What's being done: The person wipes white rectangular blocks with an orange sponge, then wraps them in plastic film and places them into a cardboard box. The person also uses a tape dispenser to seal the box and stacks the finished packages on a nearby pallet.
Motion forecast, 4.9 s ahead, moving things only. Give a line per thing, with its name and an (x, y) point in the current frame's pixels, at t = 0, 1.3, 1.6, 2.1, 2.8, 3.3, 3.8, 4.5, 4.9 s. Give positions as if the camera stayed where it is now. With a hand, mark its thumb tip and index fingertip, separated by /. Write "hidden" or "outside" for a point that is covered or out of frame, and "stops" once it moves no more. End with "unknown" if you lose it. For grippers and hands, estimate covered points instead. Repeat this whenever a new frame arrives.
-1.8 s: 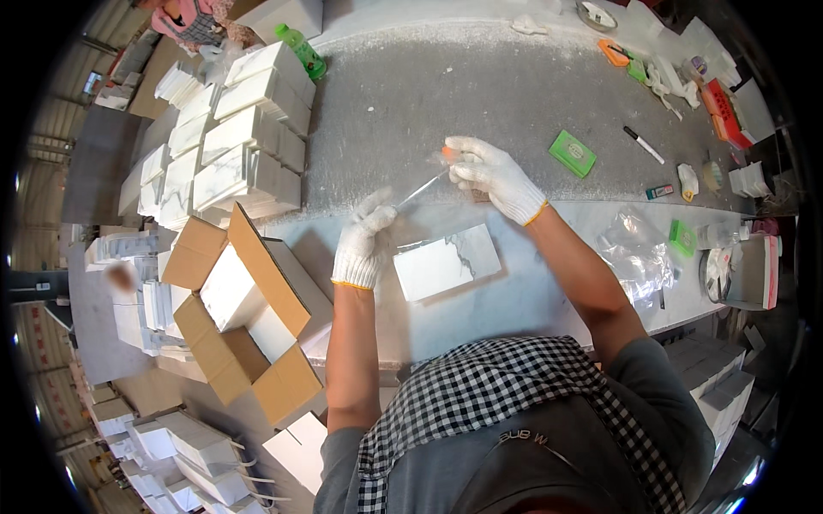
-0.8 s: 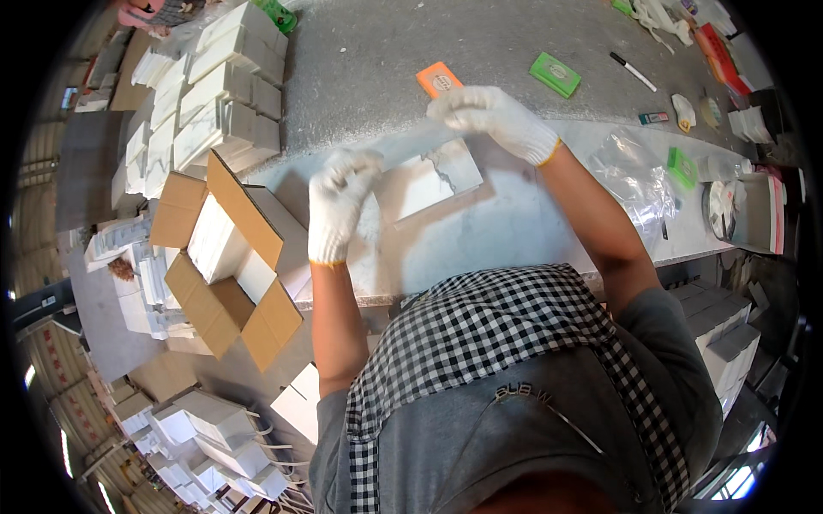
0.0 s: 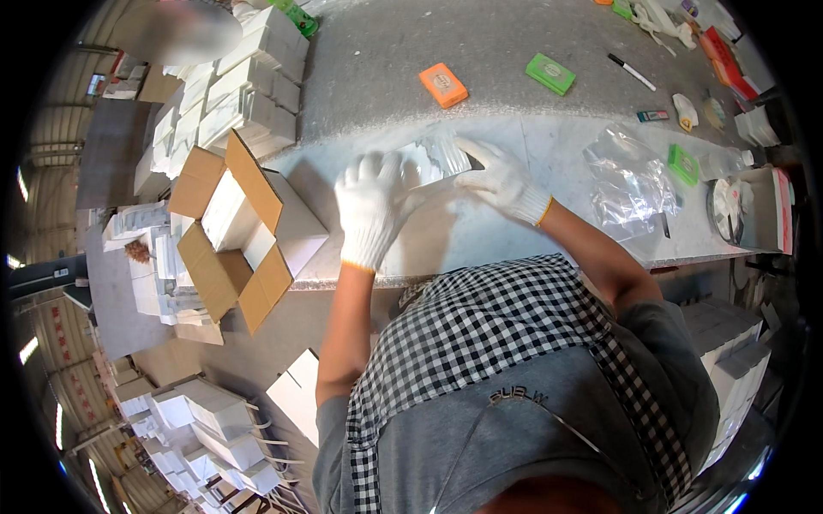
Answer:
stack of white marble tiles: (424, 164) (424, 164) (416, 170) (439, 201) (453, 219) (451, 207) (291, 235) (242, 236) (249, 235)
clear plastic film: (430, 159) (427, 157) (415, 168) (439, 206) (455, 223) (456, 209) (306, 231) (245, 238) (251, 239)
left hand: (416, 200)/(396, 163) (409, 175)/(374, 142) (392, 162)/(392, 171) (451, 247)/(389, 203) (458, 255)/(409, 203) (447, 252)/(398, 198) (309, 291)/(228, 221) (255, 273)/(210, 240) (268, 276)/(213, 242)
right hand: (471, 186)/(462, 179) (454, 132)/(455, 124) (427, 160)/(431, 141) (477, 229)/(469, 153) (493, 243)/(476, 164) (500, 230)/(473, 162) (387, 248)/(321, 150) (278, 237)/(237, 199) (285, 231)/(238, 198)

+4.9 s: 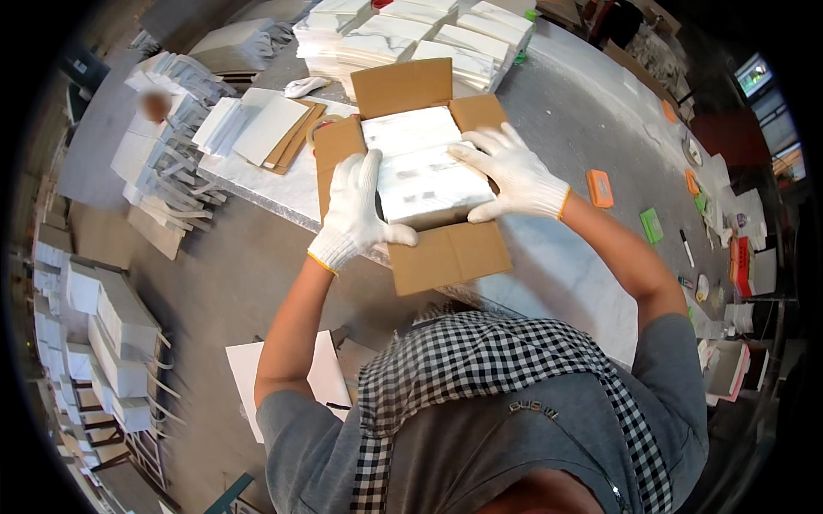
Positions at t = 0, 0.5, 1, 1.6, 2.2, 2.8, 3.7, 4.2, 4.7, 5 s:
white cardboard box with brown interior: (422, 175) (422, 175) (422, 175) (422, 175) (422, 175) (425, 175) (427, 172) (439, 170) (441, 173) (426, 179)
left hand: (409, 236)/(374, 154) (422, 224)/(410, 202) (431, 222)/(417, 206) (426, 189)/(410, 143) (412, 177)/(397, 139) (426, 260)/(382, 230) (416, 205)/(386, 215) (412, 218)/(395, 167) (389, 108)/(380, 100) (392, 102)/(389, 115)
right hand: (477, 211)/(458, 144) (474, 210)/(479, 196) (474, 211)/(481, 204) (471, 199)/(464, 162) (476, 244)/(473, 195) (506, 158)/(489, 115) (428, 152)/(429, 136) (431, 152)/(424, 127) (503, 157)/(491, 143) (435, 162)/(437, 131)

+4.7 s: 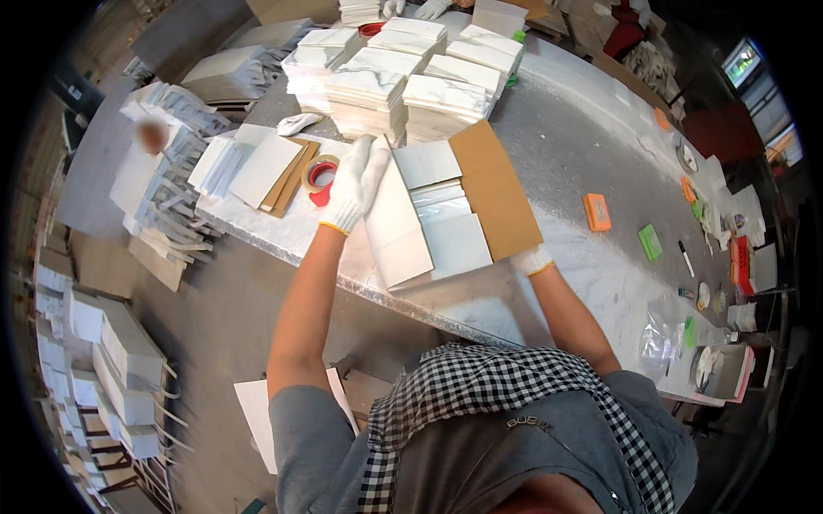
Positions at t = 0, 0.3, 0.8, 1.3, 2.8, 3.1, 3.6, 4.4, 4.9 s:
white cardboard box with brown interior: (440, 213) (425, 220) (422, 213) (441, 215) (474, 249) (472, 250) (468, 249) (456, 245) (463, 239)
red tape dispenser: (320, 180) (320, 180) (320, 180) (320, 180) (320, 180) (320, 180) (320, 180) (320, 180) (338, 171)
left hand: (384, 152)/(375, 142) (388, 143)/(385, 155) (394, 139)/(386, 148) (387, 169)/(374, 188) (435, 265)/(420, 245) (431, 263)/(408, 243) (426, 249)/(391, 212) (415, 230)/(400, 206) (347, 185)/(333, 169)
right hand: (501, 195)/(489, 179) (433, 207)/(434, 174) (442, 242)/(445, 211) (497, 219)/(489, 199) (427, 211)/(434, 197) (426, 212)/(425, 192) (433, 217)/(426, 191) (468, 302)/(471, 244) (476, 298)/(475, 242)

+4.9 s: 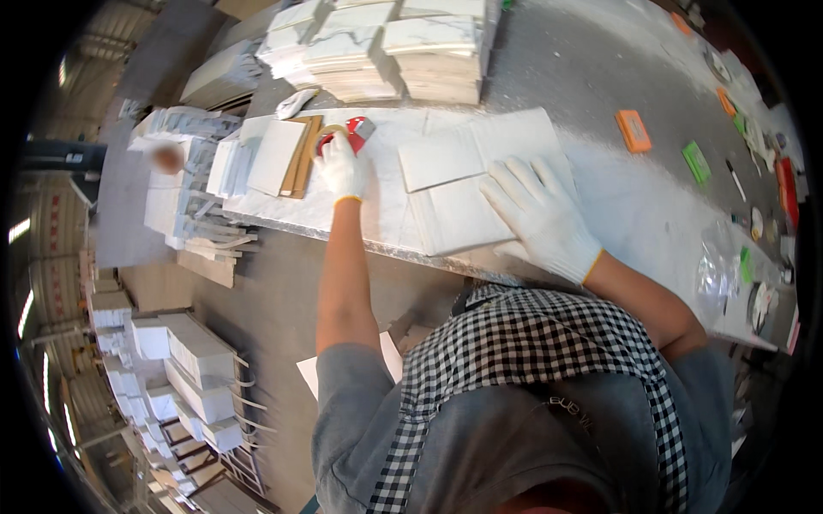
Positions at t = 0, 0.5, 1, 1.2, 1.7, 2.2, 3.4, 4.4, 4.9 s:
white cardboard box with brown interior: (486, 180) (476, 179) (474, 177) (473, 178) (465, 181) (465, 181) (465, 181) (490, 185) (486, 182)
red tape dispenser: (345, 139) (335, 142) (442, 164) (455, 164) (448, 163) (458, 164) (494, 169) (472, 173) (311, 233)
left hand: (357, 149)/(339, 138) (341, 145)/(332, 143) (433, 131)/(424, 145) (459, 134)/(440, 151) (452, 137)/(436, 148) (469, 139)/(444, 147) (530, 155)/(471, 141) (525, 153)/(459, 145) (330, 209)/(289, 216)
right hand: (506, 246)/(491, 187) (499, 229)/(488, 184) (501, 218)/(492, 188) (498, 222)/(492, 187) (530, 135)/(485, 145) (510, 127)/(494, 138) (549, 158)/(553, 160) (537, 106)/(536, 109) (430, 167)/(429, 133)

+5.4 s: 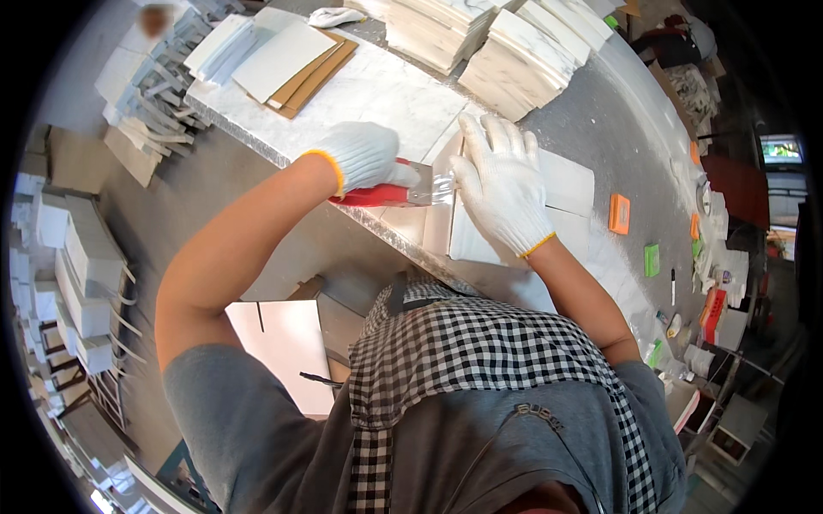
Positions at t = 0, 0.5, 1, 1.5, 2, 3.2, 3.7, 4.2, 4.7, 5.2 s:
white cardboard box with brown interior: (512, 206) (513, 211) (523, 207) (515, 199) (506, 195) (432, 252) (430, 233) (472, 264) (560, 353) (568, 426)
red tape dispenser: (383, 190) (381, 200) (358, 111) (359, 123) (359, 123) (359, 123) (359, 123) hidden hidden hidden
left hand: (416, 179)/(365, 164) (414, 184)/(382, 176) (370, 128)/(359, 118) (426, 133)/(422, 128) (409, 154)/(420, 150) unknown
right hand: (459, 159)/(469, 120) (459, 157)/(470, 116) (471, 152)/(479, 120) (570, 146)/(576, 129) (572, 150)/(558, 143) (477, 157)/(458, 158) (501, 180)/(479, 179) (547, 265)/(531, 253) (601, 374)/(594, 355) (573, 448)/(569, 434)

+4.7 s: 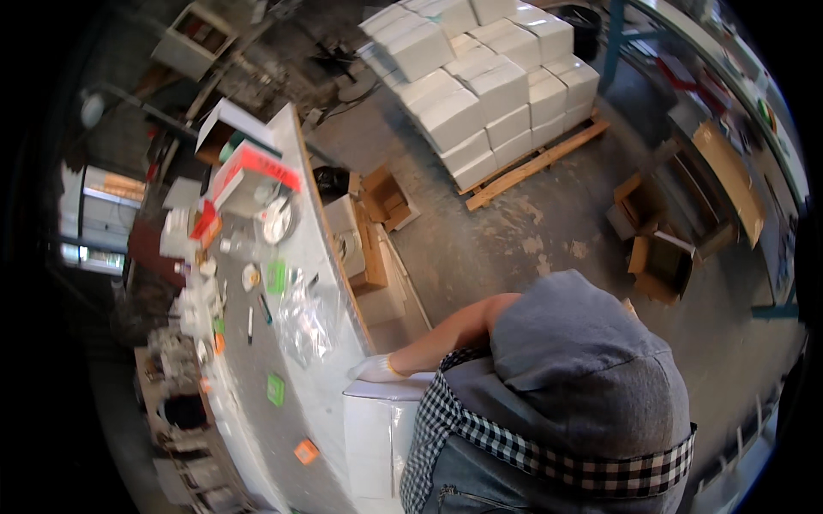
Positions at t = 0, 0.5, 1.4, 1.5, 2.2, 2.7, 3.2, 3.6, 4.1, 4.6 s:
white cardboard box with brown interior: (386, 437) (397, 314) (515, 155) (518, 152) (546, 76) (497, 28) (459, 23) (461, 26) stops
right hand: (347, 375)/(352, 383) (398, 237)/(400, 253) (547, 117)/(535, 126) (552, 115)/(540, 122) (565, 66)/(555, 73) (504, 15)/(498, 26) (513, 29)/(514, 40) (463, 11)/(458, 7) (467, 8)/(465, 8) (451, 14)/(440, 20)

